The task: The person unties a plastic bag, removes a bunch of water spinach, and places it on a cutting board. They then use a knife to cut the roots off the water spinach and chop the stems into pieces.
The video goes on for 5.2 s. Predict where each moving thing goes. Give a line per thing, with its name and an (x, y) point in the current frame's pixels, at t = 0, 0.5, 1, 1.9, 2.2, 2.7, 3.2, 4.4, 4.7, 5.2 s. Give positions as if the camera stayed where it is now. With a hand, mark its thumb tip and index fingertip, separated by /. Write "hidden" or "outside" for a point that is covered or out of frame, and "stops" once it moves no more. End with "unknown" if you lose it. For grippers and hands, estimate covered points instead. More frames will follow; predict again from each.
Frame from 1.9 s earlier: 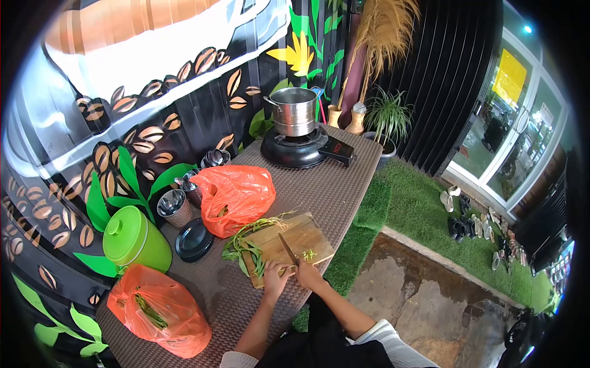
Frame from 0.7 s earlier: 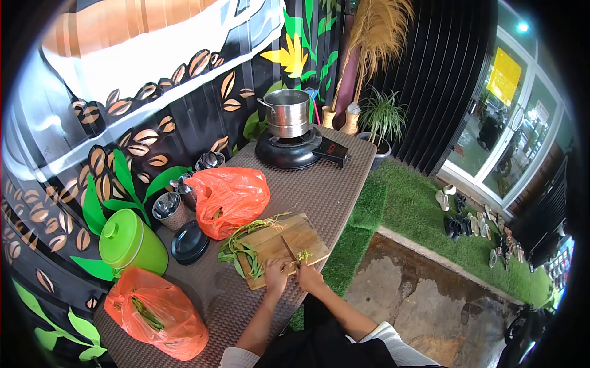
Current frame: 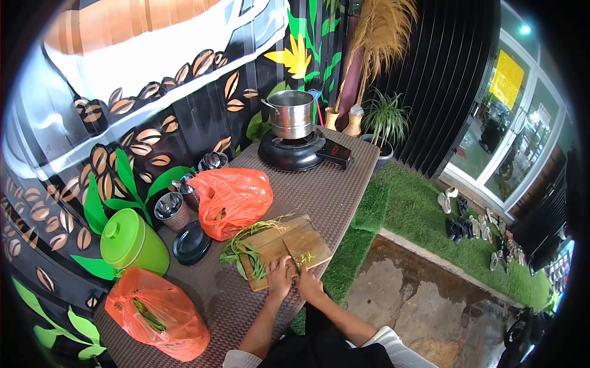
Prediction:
left hand: (291, 266)/(289, 256) (291, 266)/(289, 260) (291, 266)/(288, 263) (288, 270)/(285, 262) (286, 269)/(284, 267) stops

